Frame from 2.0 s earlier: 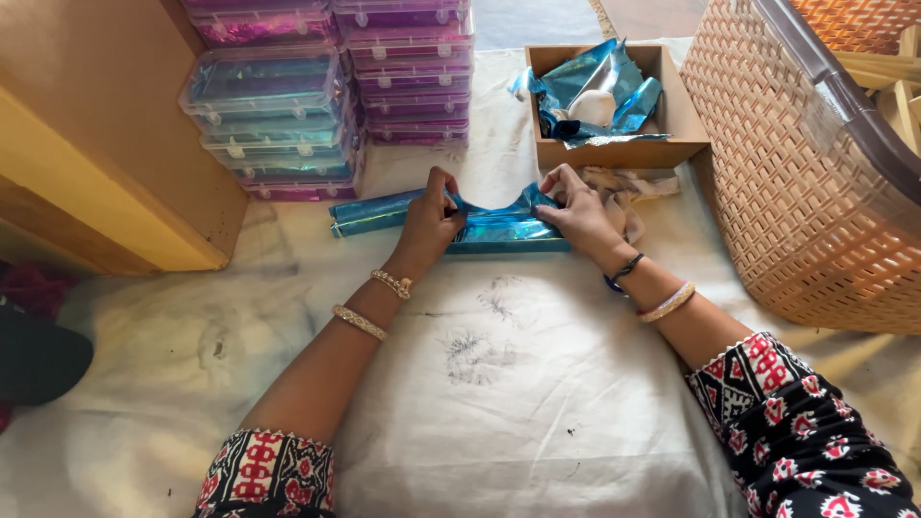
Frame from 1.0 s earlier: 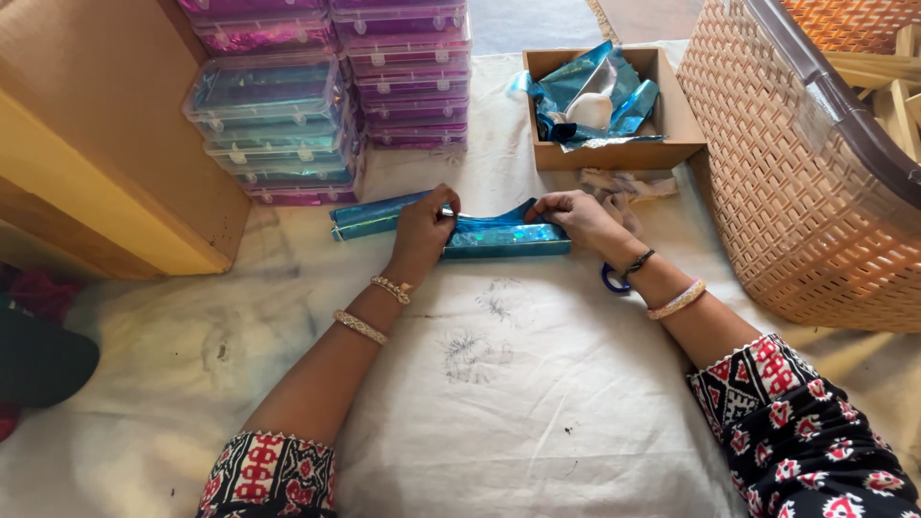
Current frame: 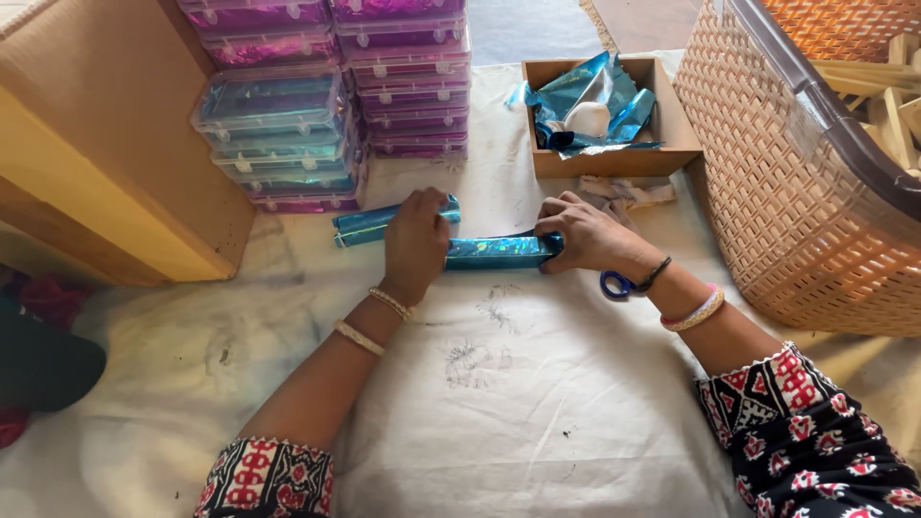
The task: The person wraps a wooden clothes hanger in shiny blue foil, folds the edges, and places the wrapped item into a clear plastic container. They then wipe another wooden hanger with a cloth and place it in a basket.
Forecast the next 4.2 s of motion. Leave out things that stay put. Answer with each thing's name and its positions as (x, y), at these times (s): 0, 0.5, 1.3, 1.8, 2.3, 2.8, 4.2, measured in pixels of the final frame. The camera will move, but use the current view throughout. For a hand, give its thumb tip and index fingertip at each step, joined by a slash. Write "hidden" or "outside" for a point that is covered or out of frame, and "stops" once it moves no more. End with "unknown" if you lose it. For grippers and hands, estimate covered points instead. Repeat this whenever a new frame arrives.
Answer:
blue foil-wrapped block: (499, 252) (509, 251) (511, 251) (526, 251) (501, 255) (506, 254) (498, 232)
left hand: (440, 216)/(443, 199) (506, 268)/(514, 236) (495, 263)/(510, 235) (510, 276)/(523, 247) (498, 270)/(491, 240) (487, 268)/(483, 247) (466, 261)/(453, 243)
right hand: (545, 273)/(536, 242) (549, 273)/(536, 245) (546, 267)/(530, 236) (546, 266)/(528, 235) (547, 267)/(531, 235) (545, 271)/(536, 236) (530, 229)/(522, 213)

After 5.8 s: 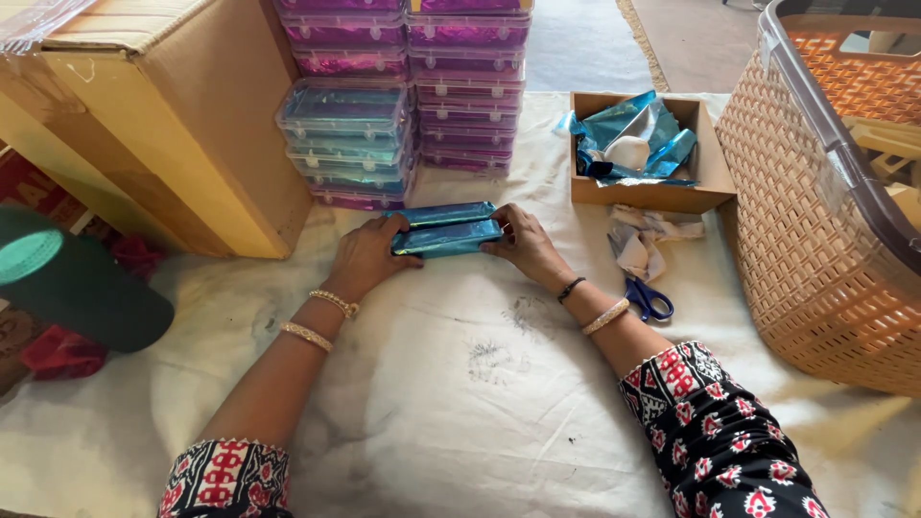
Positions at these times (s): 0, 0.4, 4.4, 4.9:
white cloth strip: (645, 237) (645, 237) (637, 241) (624, 246)
left hand: (419, 265)/(403, 228) (350, 275)/(317, 273) unknown
right hand: (481, 248)/(495, 218) (493, 256)/(505, 214) (617, 236)/(627, 234) (606, 247)/(609, 238)

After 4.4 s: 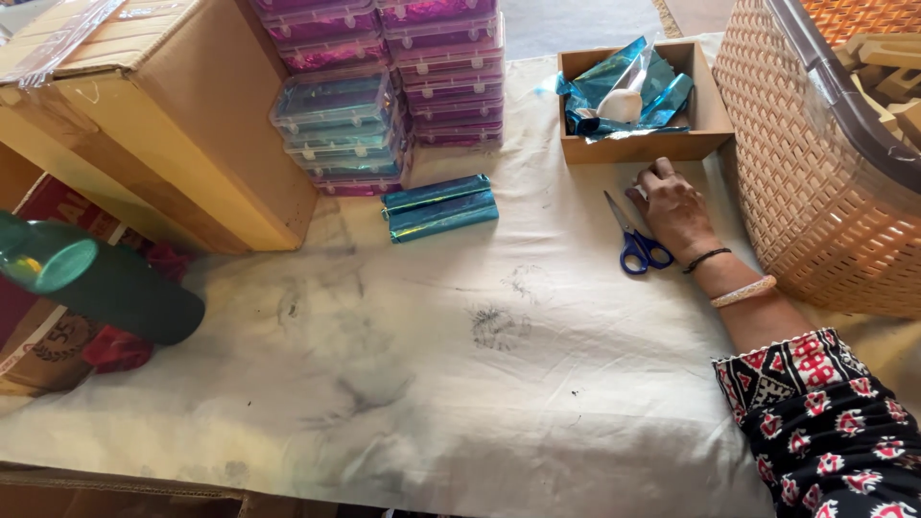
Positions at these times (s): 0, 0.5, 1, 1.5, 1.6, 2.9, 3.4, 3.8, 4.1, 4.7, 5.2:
clear plastic hinged container: hidden hidden (205, 285) (545, 251) (563, 274) (563, 255) (566, 268) (583, 291) (572, 279) (564, 229) (549, 208)
white cloth strip: (639, 190) (623, 195) (618, 200) (634, 148) (581, 176) (609, 270) (624, 279) (652, 263) (635, 250) (677, 198) (642, 246)
right hand: (627, 192)/(638, 189) (617, 205)/(620, 195) (626, 210)/(623, 207) (631, 168)/(639, 149) (582, 210)/(584, 179) (623, 251)/(616, 252) (599, 239)/(578, 226) (617, 208)/(575, 206) (620, 158)/(553, 164) (712, 121)/(708, 122) (644, 215)/(643, 201)

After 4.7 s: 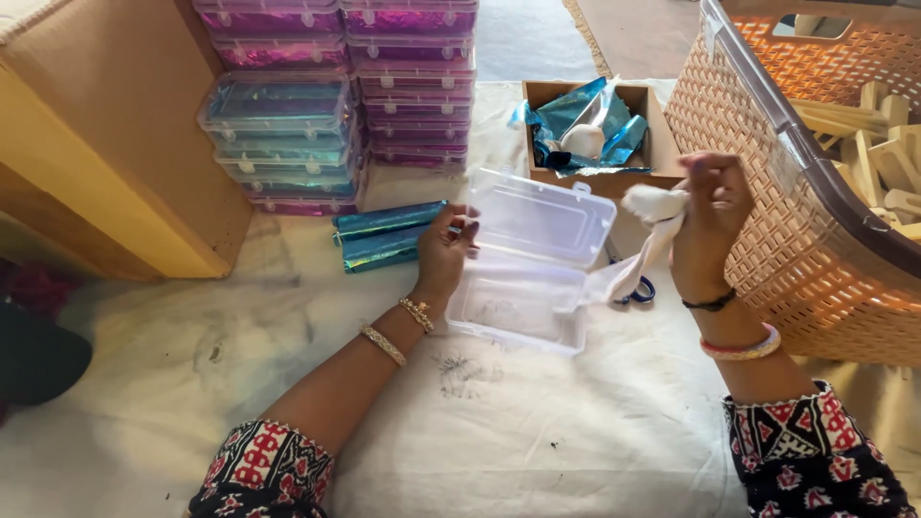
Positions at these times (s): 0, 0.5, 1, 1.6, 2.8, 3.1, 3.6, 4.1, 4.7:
blue foil-wrapped block: (386, 250) (386, 250) (386, 250) (417, 244) (418, 247) (400, 227) (529, 274) (552, 279) (556, 272)
clear plastic hinged container: (528, 263) (516, 242) (525, 247) stops
white cloth strip: (643, 240) (605, 283) (662, 197) (661, 168) (674, 216) stops
left hand: (479, 225)/(476, 214) (458, 218)/(450, 210) (481, 239)/(474, 210) (413, 255)/(401, 233) (395, 269)/(390, 246) (383, 253)/(375, 228) (487, 292)/(485, 268) (511, 298)/(511, 276) (516, 300)/(525, 262)
right hand: (679, 169)/(675, 169) (607, 253)/(605, 238) (581, 280)/(586, 255) (625, 208)/(622, 197) (587, 221)/(592, 208) (564, 244)/(567, 228) (576, 237)/(581, 211) (578, 239)/(581, 215) (567, 287)/(570, 257)

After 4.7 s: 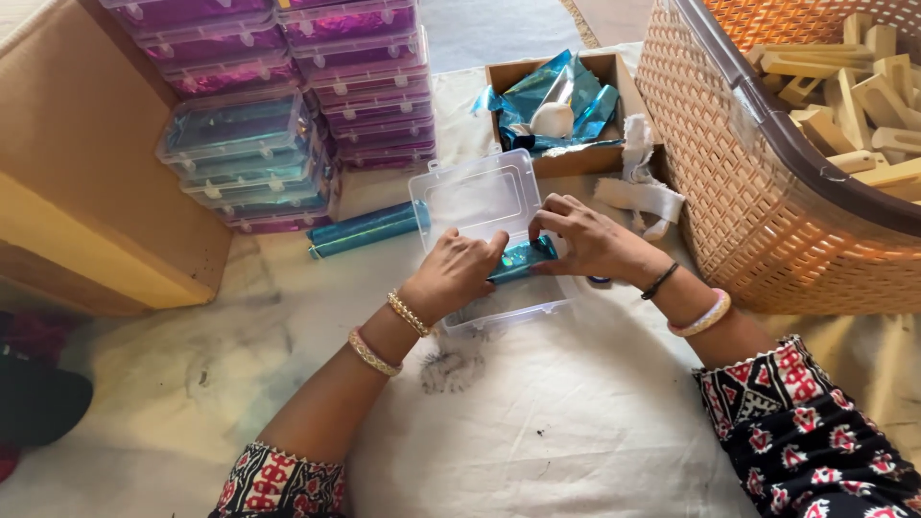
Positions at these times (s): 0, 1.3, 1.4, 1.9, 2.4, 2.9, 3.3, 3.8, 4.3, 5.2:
left hand: (490, 290)/(494, 251) (446, 286)/(450, 241) (444, 281)/(460, 241) (461, 260)/(473, 251) (464, 294)/(462, 254) (472, 291)/(451, 259) (473, 292)/(444, 271) (463, 287)/(450, 257) (467, 285)/(454, 259) (466, 285)/(461, 254)
right hand: (536, 272)/(536, 242) (539, 276)/(542, 237) (539, 276)/(542, 237) (537, 277)/(539, 239) (540, 280)/(537, 241) (538, 278)/(535, 245) (540, 277)/(543, 244) (540, 273)/(548, 241) (545, 240)/(541, 233) (545, 245)/(525, 237)

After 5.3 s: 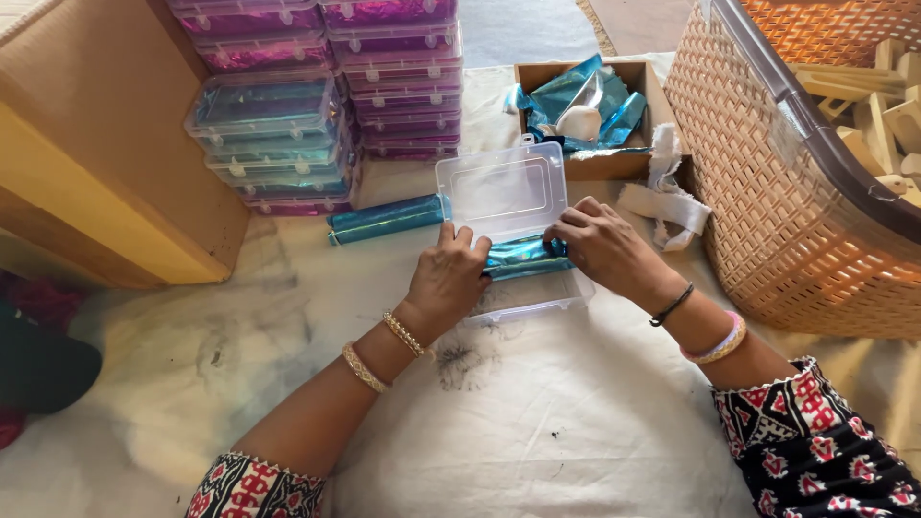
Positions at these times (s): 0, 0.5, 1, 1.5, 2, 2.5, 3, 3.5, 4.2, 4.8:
blue foil-wrapped block: (387, 219) (387, 219) (387, 219) (387, 219) (387, 219) (387, 219) (387, 219) (387, 219) (394, 215) (377, 193)
left hand: (485, 281)/(481, 249) (486, 286)/(478, 254) (485, 279)/(482, 249) (484, 281)/(480, 246) (485, 280)/(479, 248) (486, 281)/(471, 245) (484, 275)/(471, 247) (440, 217)/(425, 209) (385, 238)/(373, 208) (363, 223)/(346, 195)
right hand: (570, 251)/(548, 237) (554, 275)/(547, 236) (551, 265)/(553, 235) (550, 269)/(557, 234) (549, 271)/(555, 236) (547, 270)/(559, 234) (545, 263)/(559, 223) (542, 256)/(558, 215) (581, 197)/(581, 199) (583, 193)/(582, 195)

